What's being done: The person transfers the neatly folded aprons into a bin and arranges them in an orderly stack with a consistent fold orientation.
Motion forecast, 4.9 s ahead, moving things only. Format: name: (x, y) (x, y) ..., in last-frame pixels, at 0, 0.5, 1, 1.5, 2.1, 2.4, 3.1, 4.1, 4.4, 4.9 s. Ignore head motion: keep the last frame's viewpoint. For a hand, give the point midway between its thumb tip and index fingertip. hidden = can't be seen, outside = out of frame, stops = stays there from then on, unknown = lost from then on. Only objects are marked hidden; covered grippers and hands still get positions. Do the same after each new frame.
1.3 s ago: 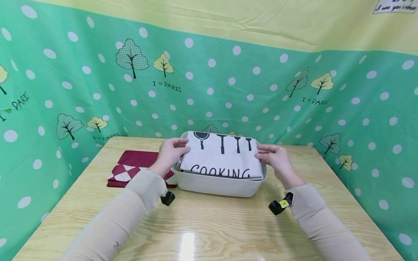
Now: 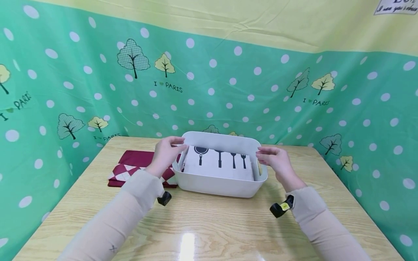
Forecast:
left hand: (181, 142) (174, 136) (165, 134) (156, 136) (148, 144) (145, 147) (137, 153) (129, 158) (125, 160) (121, 164)
right hand: (257, 151) (251, 152) (238, 156) (224, 163) (213, 172) (209, 176) (201, 186) (190, 188) (188, 190) (186, 190)

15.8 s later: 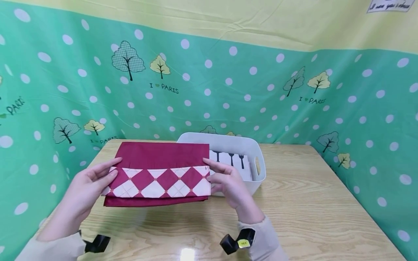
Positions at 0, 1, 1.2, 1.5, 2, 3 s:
maroon folded apron with diamond band: (160, 173) (177, 165) (180, 164) (184, 161) (191, 157) hidden
left hand: (116, 164) (133, 155) (137, 153) (141, 151) (148, 146) unknown
right hand: (203, 169) (219, 162) (222, 160) (226, 158) (233, 155) unknown

